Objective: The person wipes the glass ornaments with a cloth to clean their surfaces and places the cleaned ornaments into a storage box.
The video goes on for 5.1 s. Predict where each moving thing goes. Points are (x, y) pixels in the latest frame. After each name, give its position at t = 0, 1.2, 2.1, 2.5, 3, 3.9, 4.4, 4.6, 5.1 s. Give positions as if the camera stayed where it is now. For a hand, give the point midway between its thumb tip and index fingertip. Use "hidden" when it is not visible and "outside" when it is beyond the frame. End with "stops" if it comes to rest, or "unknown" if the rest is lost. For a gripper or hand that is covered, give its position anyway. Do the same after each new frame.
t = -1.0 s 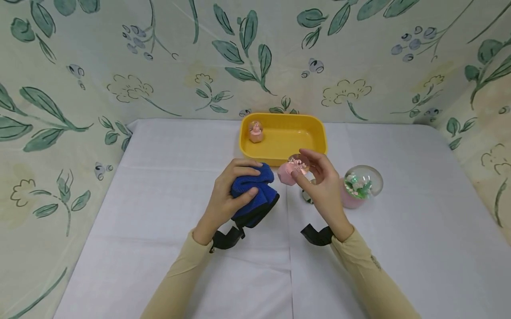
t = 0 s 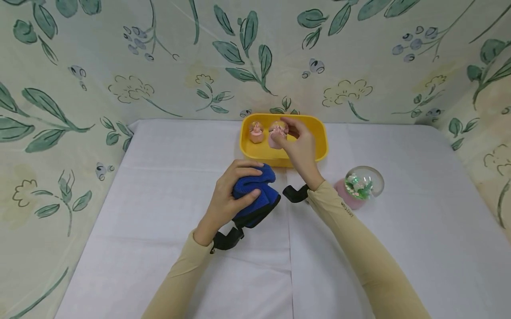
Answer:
right hand: (281, 126) (279, 121) (279, 124) (278, 126) (279, 125) (291, 117) (313, 123) (323, 127) (326, 155)

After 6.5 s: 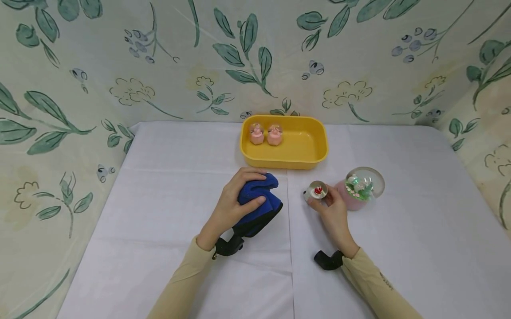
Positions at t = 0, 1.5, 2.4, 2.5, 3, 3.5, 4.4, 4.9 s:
blue and black cleaning cloth: (259, 204) (260, 201) (262, 198) (263, 198) (269, 196) (274, 199) (277, 203) (274, 198)
Santa snow globe with white base: (316, 192) (317, 180) (299, 182) (296, 182) (293, 174) (294, 174) (299, 187) (298, 176)
left hand: (269, 189) (270, 185) (271, 181) (271, 180) (278, 180) (283, 184) (288, 194) (282, 184)
right hand: (320, 193) (320, 181) (309, 184) (307, 185) (300, 187) (301, 191) stops

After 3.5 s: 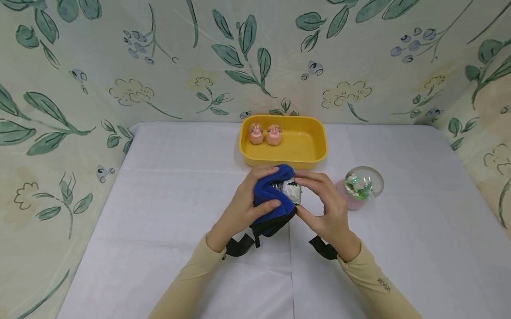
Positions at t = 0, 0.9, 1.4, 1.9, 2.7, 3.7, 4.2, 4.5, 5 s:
left hand: (282, 186) (287, 196) (281, 186) (281, 189) (278, 188) (277, 183) (280, 189) stops

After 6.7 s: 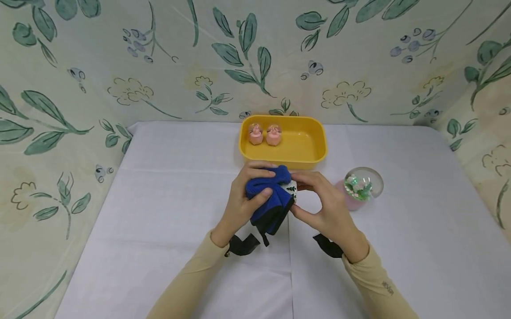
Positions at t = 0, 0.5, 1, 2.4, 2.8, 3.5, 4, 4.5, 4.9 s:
blue and black cleaning cloth: (270, 198) (273, 200) (270, 197) (271, 189) (272, 189) (265, 188) (265, 189) stops
Santa snow globe with white base: (290, 189) (294, 190) (290, 189) (291, 185) (294, 185) (310, 176) (325, 183) (315, 184) (308, 181)
right hand: (296, 190) (297, 190) (296, 191) (302, 192) (304, 192) (316, 180) (317, 178) (311, 179) (311, 177)

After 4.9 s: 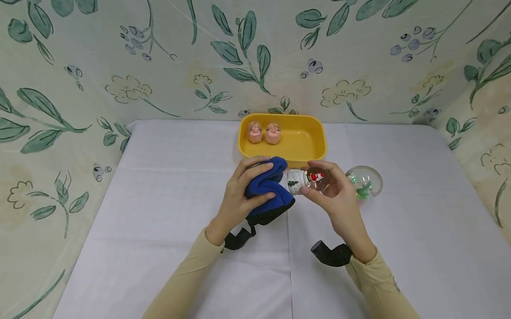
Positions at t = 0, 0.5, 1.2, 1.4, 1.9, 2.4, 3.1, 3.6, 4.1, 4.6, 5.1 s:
blue and black cleaning cloth: (267, 191) (268, 190) (273, 201) (273, 201) (271, 199) (276, 200) (276, 201) (270, 198) (273, 202) (268, 197) (273, 202)
Santa snow globe with white base: (307, 180) (296, 185) (295, 192) (294, 191) (290, 191) (295, 190) (296, 191) (290, 189) (293, 192) (288, 188) (294, 193)
left hand: (276, 181) (278, 180) (287, 194) (285, 192) (281, 188) (286, 191) (287, 194) (279, 187) (283, 191) (275, 184) (283, 192)
right hand: (310, 176) (302, 186) (298, 191) (296, 189) (297, 194) (299, 188) (299, 188) (297, 191) (297, 190) (295, 189) (299, 193)

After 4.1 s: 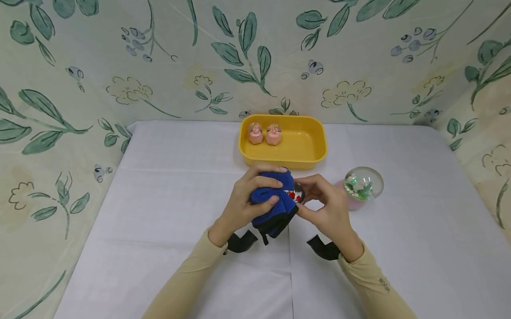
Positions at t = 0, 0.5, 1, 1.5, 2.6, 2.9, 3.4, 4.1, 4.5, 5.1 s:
left hand: (284, 192) (275, 185) (284, 193) (276, 188) (276, 188) (281, 192) (273, 185) (286, 195) (290, 201) (282, 193)
right hand: (297, 191) (295, 190) (299, 194) (295, 192) (296, 192) (297, 189) (294, 188) (301, 191) (300, 187) (303, 182)

